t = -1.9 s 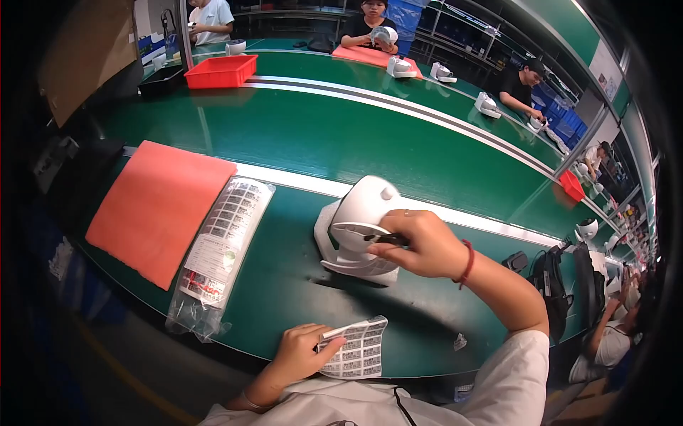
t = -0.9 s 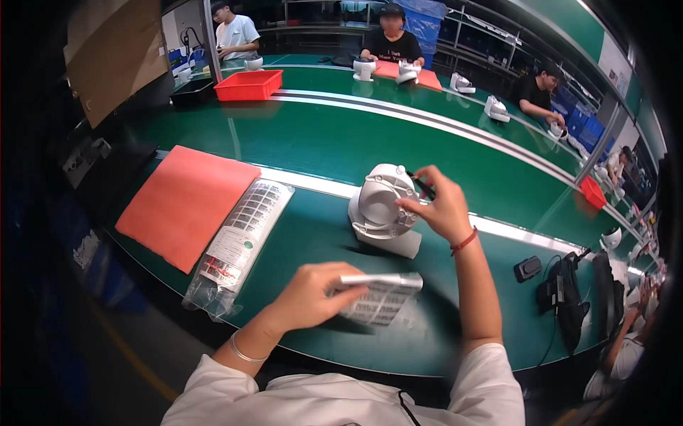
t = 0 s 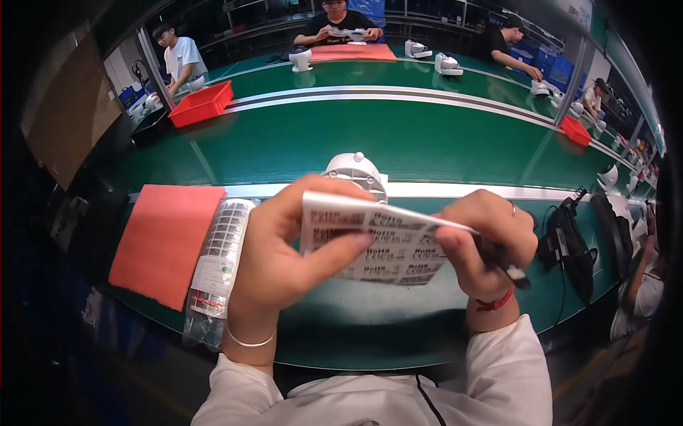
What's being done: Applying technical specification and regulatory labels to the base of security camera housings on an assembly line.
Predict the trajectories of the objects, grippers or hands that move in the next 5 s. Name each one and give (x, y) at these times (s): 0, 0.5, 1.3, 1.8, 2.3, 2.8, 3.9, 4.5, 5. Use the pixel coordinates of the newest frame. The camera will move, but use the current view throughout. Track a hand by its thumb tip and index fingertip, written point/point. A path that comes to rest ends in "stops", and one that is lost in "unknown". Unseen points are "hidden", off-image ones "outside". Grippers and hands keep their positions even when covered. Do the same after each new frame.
sheet of RoHS labels: (379, 241) (361, 226) (366, 234) (323, 196) (321, 193) (331, 199) (313, 329) (339, 355) (339, 356)
black tweezers: (499, 262) (463, 221) (464, 215) (479, 204) (446, 179) (439, 215) (421, 250) (389, 262) (378, 264)
small RoHS label: hidden hidden hidden (367, 157) (360, 146) (374, 157) (366, 206) (352, 230) (348, 228)
left hand: (368, 243)/(364, 203) (343, 208)/(346, 184) (357, 204)/(349, 179) (308, 174)/(293, 137) (306, 168)/(288, 131) (321, 177)/(304, 139) (307, 314)/(308, 273) (338, 338)/(332, 312) (337, 340)/(332, 314)
right hand: (424, 232)/(435, 222) (399, 215)/(407, 194) (402, 203)/(405, 193) (513, 170)/(463, 179) (427, 203)/(436, 154) (406, 197)/(406, 175) (405, 238)/(388, 226) (386, 257)/(367, 239) (377, 257)/(362, 238)

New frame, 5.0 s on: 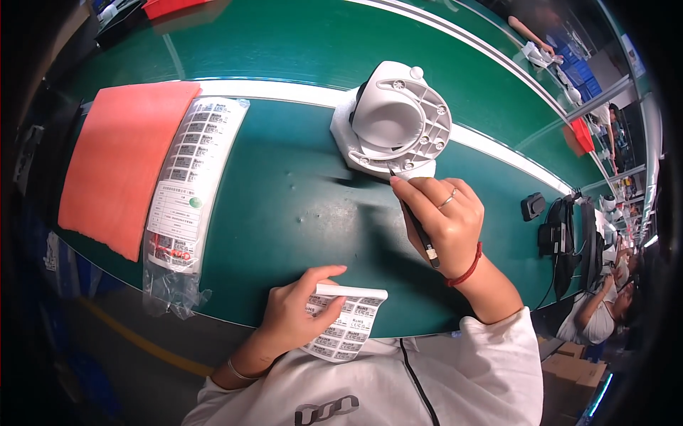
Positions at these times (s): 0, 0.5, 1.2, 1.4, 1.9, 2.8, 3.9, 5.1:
white security camera housing: (398, 117) (398, 117) (398, 117) (398, 117) (398, 117) (369, 114) (467, 81) (607, 141)
black tweezers: (415, 219) (418, 219) (415, 215) (406, 214) (418, 213) (406, 103) (446, 97) hidden
left hand: (339, 300)/(338, 270) (339, 300)/(339, 270) (339, 298)/(338, 270) (343, 297)/(340, 269) (342, 295)/(339, 267) (349, 290)/(342, 261) (348, 287)/(343, 260) (339, 286)/(335, 260)
right hand: (412, 209)/(401, 181) (411, 207)/(402, 185) (402, 191)/(398, 179) (394, 191)/(387, 178) (401, 189)/(397, 182) (406, 126)/(415, 109) (445, 104)/(460, 103) unknown

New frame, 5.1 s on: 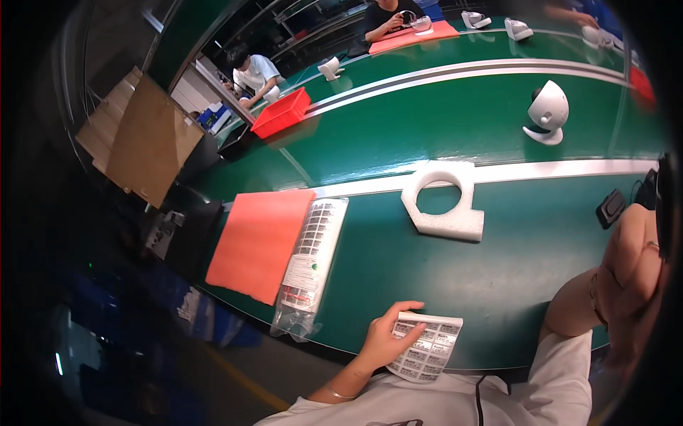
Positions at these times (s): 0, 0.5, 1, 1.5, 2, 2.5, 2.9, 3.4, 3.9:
sheet of RoHS labels: (425, 346) (419, 344) (416, 341) (423, 345) (432, 340) (448, 344) (442, 348) (451, 343) (453, 340)
black tweezers: hidden hidden hidden hidden hidden (479, 158) (483, 158) (493, 151) (501, 150)
left hand: (422, 327)/(419, 305) (417, 323)/(411, 304) (411, 322)/(405, 306) (415, 327)/(408, 310) (428, 323)/(423, 304) (445, 336)/(442, 311) (442, 339)/(437, 303) (450, 338)/(442, 301) (450, 334)/(443, 299)

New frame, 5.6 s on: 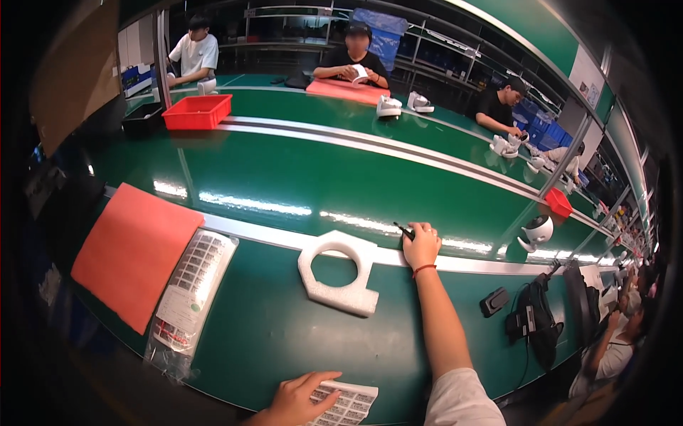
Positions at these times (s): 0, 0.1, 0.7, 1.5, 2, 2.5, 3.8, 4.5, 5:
black tweezers: (406, 231) (407, 229) (406, 228) (411, 225) (434, 213) (385, 228) (378, 225) (355, 236) (361, 243)
right hand: (406, 236)/(409, 227) (406, 234)/(409, 226) (405, 232)/(408, 226) (409, 225)/(409, 225) (421, 203)/(408, 212) (371, 230)/(371, 225) (362, 233)/(367, 230) (342, 254)/(354, 243) (343, 260)/(352, 246)

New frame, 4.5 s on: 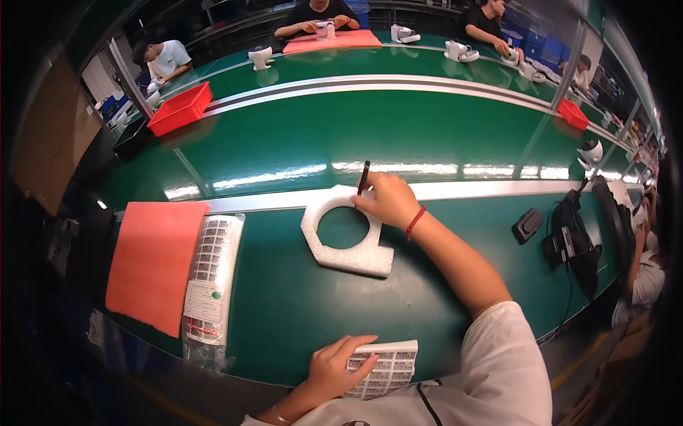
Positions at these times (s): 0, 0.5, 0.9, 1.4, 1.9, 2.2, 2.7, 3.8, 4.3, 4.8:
white foam ring holder: (346, 231) (349, 234) (353, 241) (340, 268) (341, 289) stops
black tweezers: (363, 179) (371, 185) (369, 190) (351, 213) (344, 227) (351, 216) (345, 232) (345, 227) stops
left hand: (375, 355)/(372, 337) (376, 354)/(371, 338) (375, 354)/(371, 338) (372, 354)/(351, 317) (371, 353)/(338, 309) (372, 352)/(344, 309) stops
right hand: (354, 201)/(364, 187) (356, 208)/(363, 191) (358, 209)/(360, 197) (341, 242)/(347, 222) (334, 261)/(337, 240) (335, 249)/(335, 232) (338, 253)/(338, 242) stops

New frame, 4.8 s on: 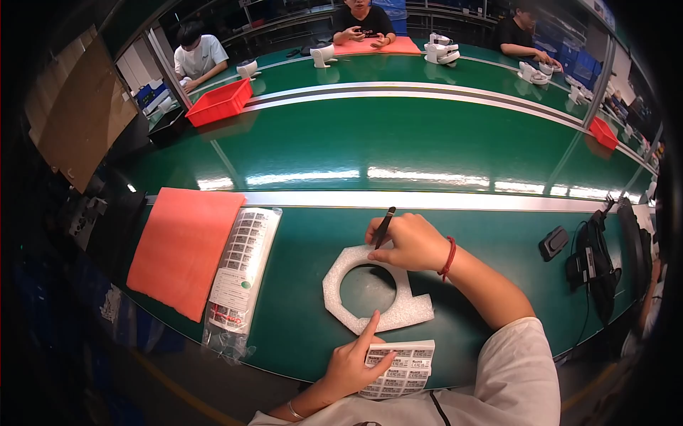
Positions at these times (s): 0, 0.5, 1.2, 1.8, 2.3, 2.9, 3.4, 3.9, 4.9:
black tweezers: (383, 229) (382, 224) (380, 226) (381, 223) (384, 214) (385, 210) stops
right hand: (371, 255)/(374, 242) (371, 253)/(374, 240) (370, 253)/(373, 240) (370, 253)/(374, 240) (368, 249)/(374, 236) (368, 244)/(374, 228) stops

